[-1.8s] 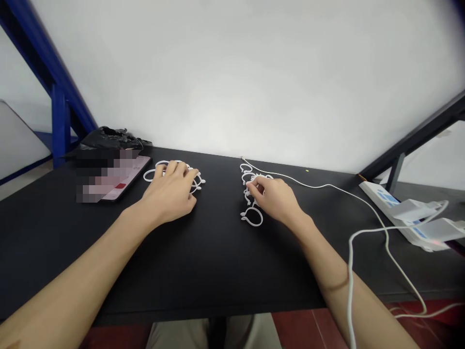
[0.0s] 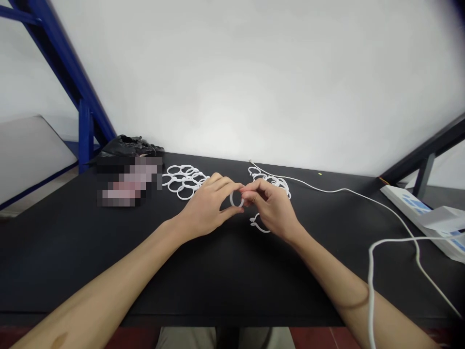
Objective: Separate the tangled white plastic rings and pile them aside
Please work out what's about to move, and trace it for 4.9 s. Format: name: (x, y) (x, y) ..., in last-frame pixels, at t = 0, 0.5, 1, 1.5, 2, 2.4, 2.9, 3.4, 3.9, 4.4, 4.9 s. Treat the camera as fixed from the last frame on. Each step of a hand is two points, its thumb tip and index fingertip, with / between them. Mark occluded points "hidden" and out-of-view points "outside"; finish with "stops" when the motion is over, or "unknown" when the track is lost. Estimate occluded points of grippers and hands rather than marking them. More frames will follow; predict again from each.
white plastic ring: (237, 199) (234, 197) (211, 190) (211, 195) stops
white plastic ring: hidden hidden hidden hidden (244, 190) (240, 193) (233, 186) (230, 173) (236, 179) (232, 194) (232, 196)
left hand: (244, 207)/(244, 192) (241, 205)/(244, 190) (214, 195)/(215, 183) (212, 198)/(219, 178) (238, 205)/(235, 182) (235, 199)/(239, 188) (228, 180)/(225, 181) (227, 173)/(223, 174) (239, 189)/(233, 173) (240, 201)/(235, 185) (242, 203)/(234, 192)
right hand: (243, 192)/(243, 196) (241, 191)/(241, 194) (258, 183)/(258, 187) (257, 200)/(248, 189) (251, 186)/(250, 183) (250, 189)/(248, 186) (249, 191)/(248, 190) (245, 195)/(246, 184) (246, 188)/(246, 185) (246, 193)/(236, 189) (246, 191)/(239, 188)

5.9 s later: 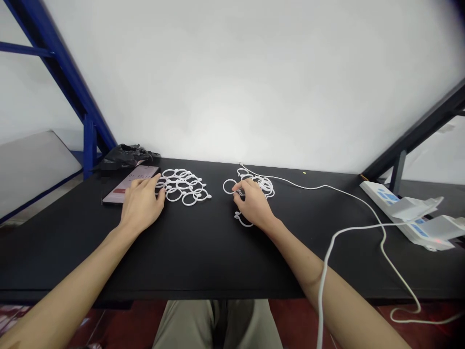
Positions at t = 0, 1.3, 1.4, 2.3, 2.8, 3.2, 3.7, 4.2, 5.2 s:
white plastic ring: (230, 186) (180, 185) (170, 190) hidden hidden hidden hidden hidden hidden
white plastic ring: (236, 202) (236, 202) (236, 202) (224, 203) (212, 206) (212, 208) (174, 204) (172, 205) hidden
white plastic ring: (246, 218) (246, 218) (246, 218) (246, 218) (246, 218) (246, 218) (246, 218) (246, 219) (227, 206)
left hand: (164, 187)/(161, 175) (190, 190)/(185, 177) (178, 188)/(172, 178) (210, 207)/(209, 188) (217, 217)/(215, 201) (218, 217)/(214, 205) (181, 204)/(178, 197) (181, 204)/(179, 198) (209, 210)/(204, 197)
right hand: (237, 194)/(234, 192) (236, 186)/(239, 186) (242, 185)/(248, 191) (226, 193)/(226, 192) (217, 198)/(215, 198) (216, 201)/(217, 207) (243, 188)/(253, 198) (229, 221)/(238, 210) (222, 195)/(222, 199)

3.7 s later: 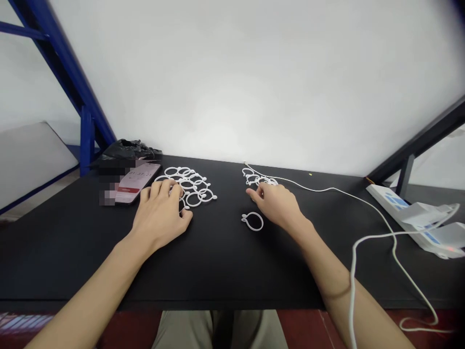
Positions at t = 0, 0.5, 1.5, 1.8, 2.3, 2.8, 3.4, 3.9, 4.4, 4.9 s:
white plastic ring: (254, 221) (253, 222) (235, 209) (222, 211) hidden hidden (175, 209) stops
white plastic ring: (260, 198) (260, 198) (260, 198) (260, 198) (259, 197) (258, 197) (239, 200) (232, 194) (232, 197) (233, 193)
left hand: (185, 206)/(182, 197) (185, 205)/(183, 198) (215, 212)/(210, 198) (223, 218)/(218, 209) (189, 207)/(190, 194) (194, 207)/(194, 191) (231, 206)/(234, 198) (226, 204)/(233, 201) (235, 201)/(233, 181) (238, 200)/(236, 186)
right hand: (250, 189)/(260, 200) (236, 225)/(245, 213) (230, 196)/(230, 201) (219, 204)/(219, 205) (249, 185)/(248, 187) (259, 183)/(258, 188) (238, 205)/(231, 193) (240, 205)/(236, 197) (244, 198)/(236, 195) (243, 189)/(236, 185)

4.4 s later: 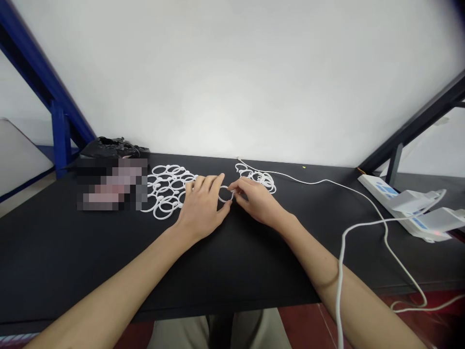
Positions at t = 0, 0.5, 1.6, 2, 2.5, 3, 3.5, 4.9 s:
white plastic ring: hidden hidden (247, 176) (244, 178) (225, 185) (224, 193) (185, 174) hidden
left hand: (228, 198)/(225, 178) (231, 197)/(228, 182) (196, 186)/(195, 173) (195, 184)/(195, 172) (228, 195)/(223, 176) (228, 201)/(227, 184) (196, 177)/(187, 165) (226, 206)/(227, 200)
right hand: (238, 194)/(229, 192) (236, 185)/(228, 181) (252, 178)/(252, 173) (246, 183)/(243, 182) (225, 190)/(227, 191) (226, 189)/(228, 192) (251, 173)/(254, 173) (236, 180)/(233, 181)

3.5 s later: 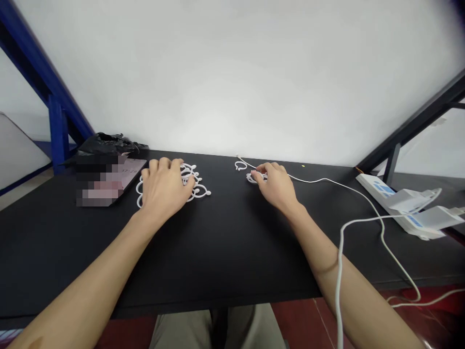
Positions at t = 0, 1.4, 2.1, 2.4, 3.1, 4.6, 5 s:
white plastic ring: hidden (230, 186) (228, 189) (229, 191) (229, 191) (224, 187) (217, 182)
left hand: (196, 174)/(187, 162) (226, 203)/(227, 197) (222, 201)/(226, 201) (222, 201)/(226, 201) (225, 194)/(222, 192) (223, 184)/(227, 183) (223, 186)/(220, 173)
right hand: (251, 171)/(253, 171) (236, 177)/(234, 179) (234, 180)/(230, 179) (233, 180)/(230, 182) (237, 177)/(234, 176) (226, 182)/(227, 187) (230, 180)/(228, 174)

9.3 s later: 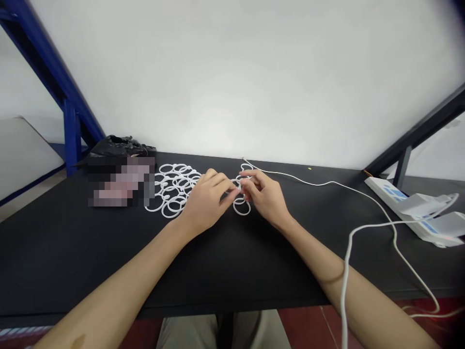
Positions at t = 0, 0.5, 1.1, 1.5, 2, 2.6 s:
left hand: (237, 189)/(234, 194) (192, 172)/(190, 176) (233, 202)/(234, 202) (236, 206)/(236, 202) (235, 204)/(234, 213) (230, 198)/(233, 207)
right hand: (241, 178)/(239, 177) (238, 194)/(239, 190) (243, 190)/(239, 184) (240, 193)/(238, 192) (235, 194)/(237, 198) (248, 187)/(250, 195)

